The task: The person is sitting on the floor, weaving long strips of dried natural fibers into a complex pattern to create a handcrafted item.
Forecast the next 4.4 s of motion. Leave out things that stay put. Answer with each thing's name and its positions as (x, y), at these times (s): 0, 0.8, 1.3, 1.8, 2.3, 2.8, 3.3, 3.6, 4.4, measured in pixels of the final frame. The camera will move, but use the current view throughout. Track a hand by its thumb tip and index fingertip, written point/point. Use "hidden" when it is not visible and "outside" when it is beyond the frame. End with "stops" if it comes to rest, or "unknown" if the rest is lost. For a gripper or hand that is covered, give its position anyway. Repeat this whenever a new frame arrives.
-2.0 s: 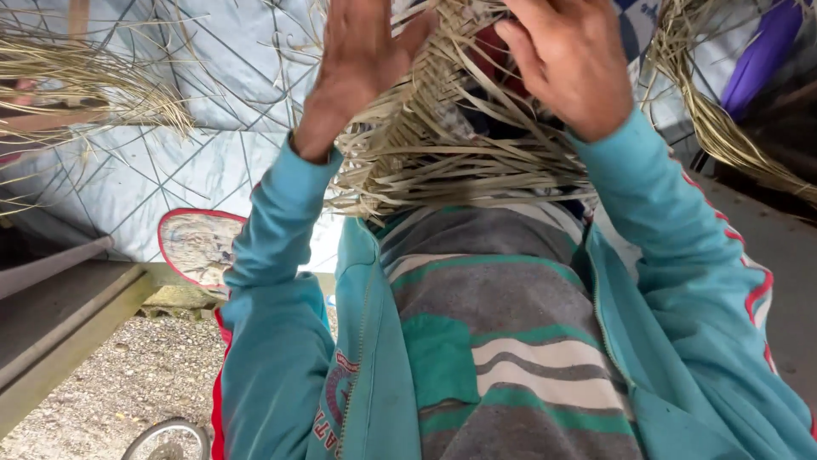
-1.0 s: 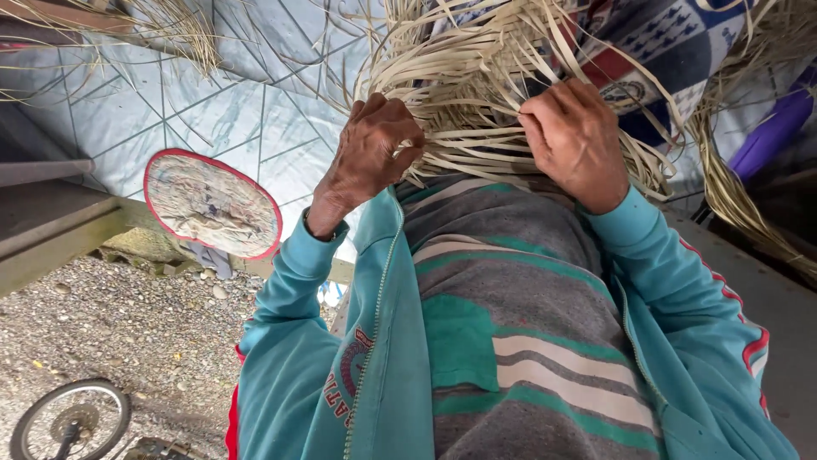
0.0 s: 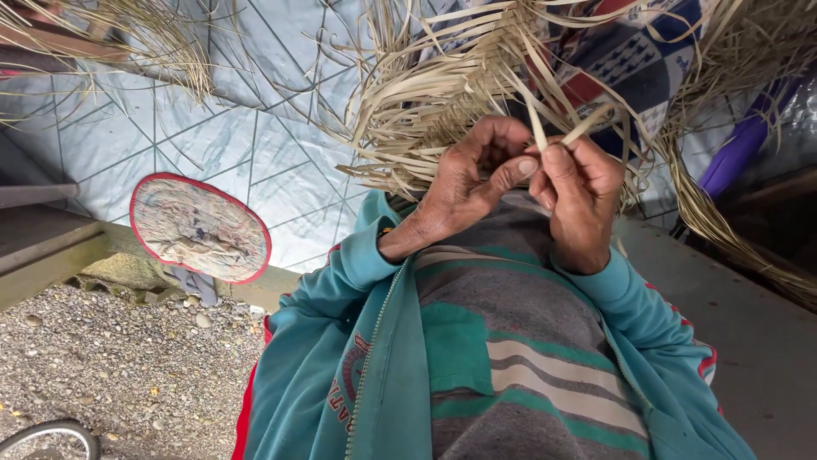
partly woven dried palm fiber piece: (466, 96) (482, 107) (462, 109) (464, 110) (455, 107) (466, 92) (477, 106) (474, 111) (501, 105)
left hand: (533, 163)/(531, 139) (427, 84)/(446, 74) (390, 76)/(412, 68) (403, 95)/(428, 104) (482, 122)/(507, 143) (493, 90)/(533, 86) (294, 23)/(314, 18) outside (424, 97)/(420, 84)
right hand: (550, 144)/(529, 147) (618, 176)/(612, 175) (692, 174)/(686, 173) (703, 171)/(710, 156) (570, 186)/(579, 163) (550, 149)/(535, 154) (612, 139)/(606, 146) (612, 136)/(613, 137) (641, 106)/(633, 118)

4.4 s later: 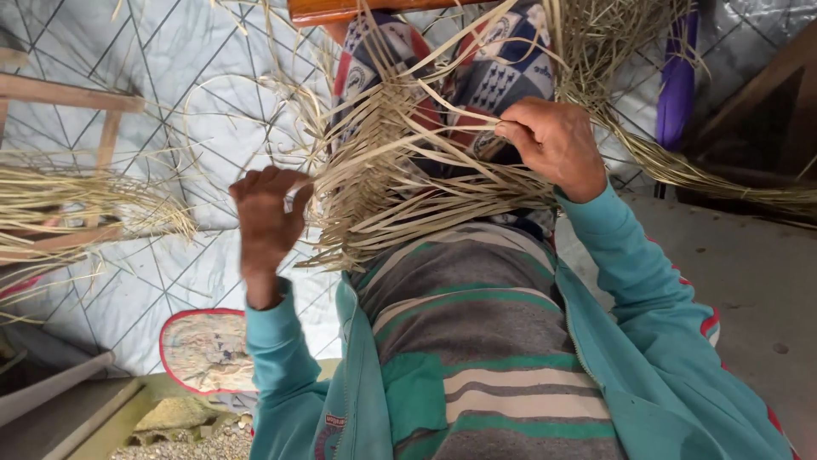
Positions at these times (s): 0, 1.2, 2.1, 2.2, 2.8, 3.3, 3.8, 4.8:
partly woven dried palm fiber piece: (383, 166) (371, 185) (366, 179) (367, 177) (377, 175) (384, 162) (384, 167) (383, 170)
left hand: (320, 184)/(312, 176) (387, 136)/(420, 167) (425, 169)/(433, 173) (421, 163)/(431, 167) (411, 132)/(418, 130) (364, 79)/(364, 82) (368, 85)/(372, 93) (391, 94)/(385, 100)
right hand: (497, 121)/(496, 132) (484, 132)/(447, 132) (463, 164)/(460, 164) (472, 164)/(465, 167) (462, 100)/(465, 101) (405, 54)/(411, 53) (405, 62)/(405, 56) (425, 77)/(431, 71)

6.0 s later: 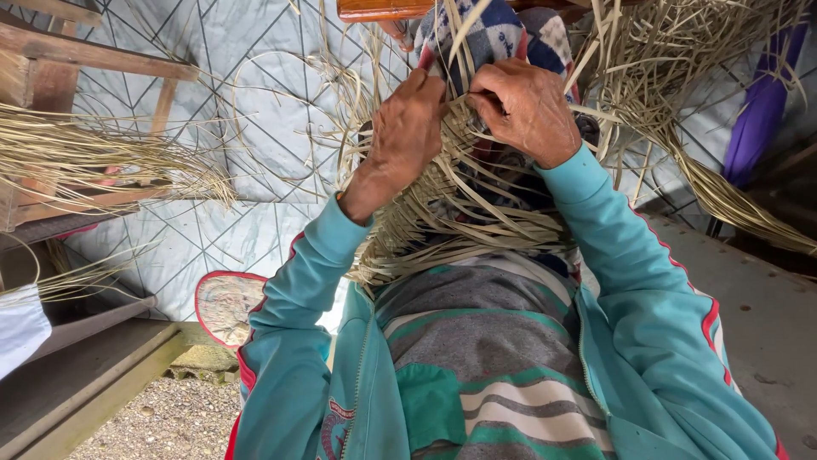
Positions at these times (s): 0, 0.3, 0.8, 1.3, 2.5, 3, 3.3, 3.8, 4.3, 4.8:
left hand: (436, 102)/(436, 103) (435, 108)/(439, 99) (441, 110)/(441, 113) (435, 92)/(432, 97) (437, 99)/(438, 100) (443, 107)/(443, 106) (445, 106)/(446, 106) (450, 110)/(454, 108) (451, 96)/(454, 99) (454, 95)/(456, 103)
right hand: (475, 98)/(485, 97) (472, 96)/(484, 95) (471, 97)/(476, 98) (457, 92)/(444, 62) (468, 126)/(472, 119) (468, 132)/(470, 124) (467, 132)/(468, 124) (485, 74)/(478, 66) (473, 89)/(480, 83) (476, 122)/(476, 110)

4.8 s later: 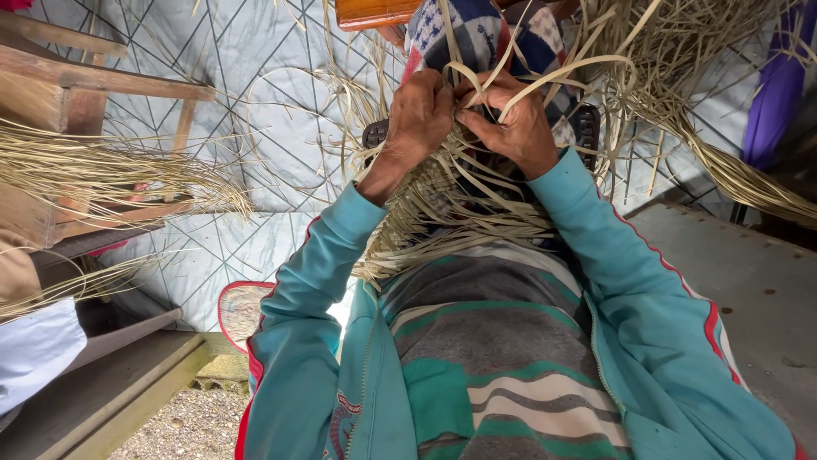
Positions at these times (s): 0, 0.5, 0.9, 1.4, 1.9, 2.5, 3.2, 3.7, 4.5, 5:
left hand: (441, 94)/(443, 101) (448, 95)/(444, 102) (448, 92)/(447, 98) (457, 87)/(454, 98) (462, 94)/(467, 91) (454, 83)/(464, 87) (459, 88)/(458, 91) (469, 86)/(475, 83) (471, 90)/(479, 88) (465, 98)/(472, 92)
right hand: (461, 117)/(460, 106) (466, 129)/(471, 120) (469, 125)/(466, 122) (475, 99)/(472, 96) (483, 68)/(484, 57) (477, 102)/(486, 99) (487, 118)/(492, 113) (497, 89)/(490, 85) (483, 81)/(485, 61) (486, 126)/(504, 122)

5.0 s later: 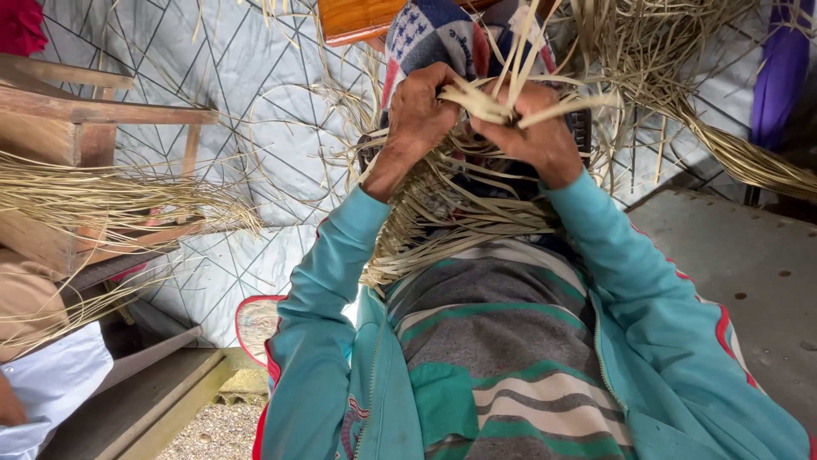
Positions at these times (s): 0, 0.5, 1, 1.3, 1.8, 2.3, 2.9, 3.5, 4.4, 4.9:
partly woven dried palm fiber piece: (431, 194) (430, 193) (429, 192) (429, 195) (437, 199) (441, 199) (447, 198) (443, 195) (435, 204) (411, 180)
left hand: (453, 102)/(459, 96) (452, 99)/(458, 91) (462, 93)/(465, 83) (458, 94)/(459, 89) (457, 98)/(452, 89) (454, 89)/(451, 90) (465, 98)/(462, 75) (455, 95)/(457, 93) (592, 118)/outside (488, 38)/(487, 61)
right hand: (473, 129)/(490, 124) (492, 97)/(499, 86) (465, 66)/(474, 57) (476, 69)/(489, 65) (477, 120)/(488, 78) (445, 147)/(447, 127) (469, 74)/(465, 81) (737, 39)/(717, 19) outside outside

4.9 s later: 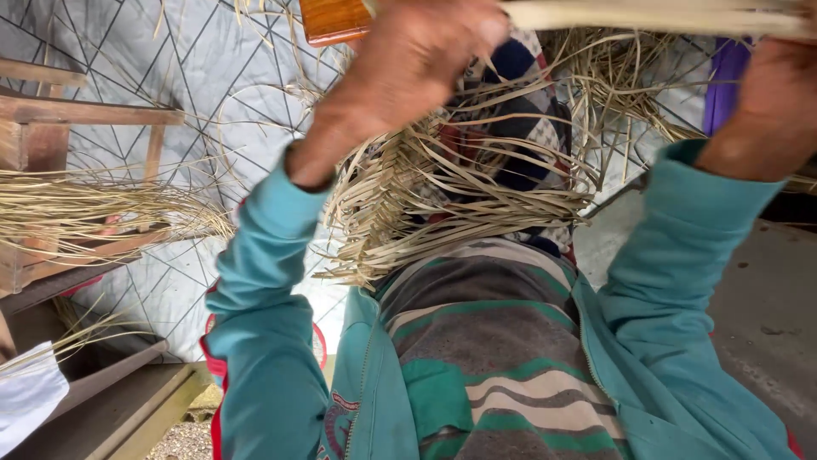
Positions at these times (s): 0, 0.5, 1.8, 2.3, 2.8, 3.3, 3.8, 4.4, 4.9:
partly woven dried palm fiber piece: (402, 179) (410, 178) (419, 183) (380, 195) (336, 213) (325, 215) (346, 188) (339, 196) (362, 193)
right hand: outside/(804, 14) (733, 34)/(701, 17) (598, 172)/(601, 181) (505, 181)/(507, 138) (353, 266)/(344, 214) (361, 248)/(343, 204) (382, 174)/(393, 132) (375, 234)/(363, 179) (384, 236)/(381, 173)

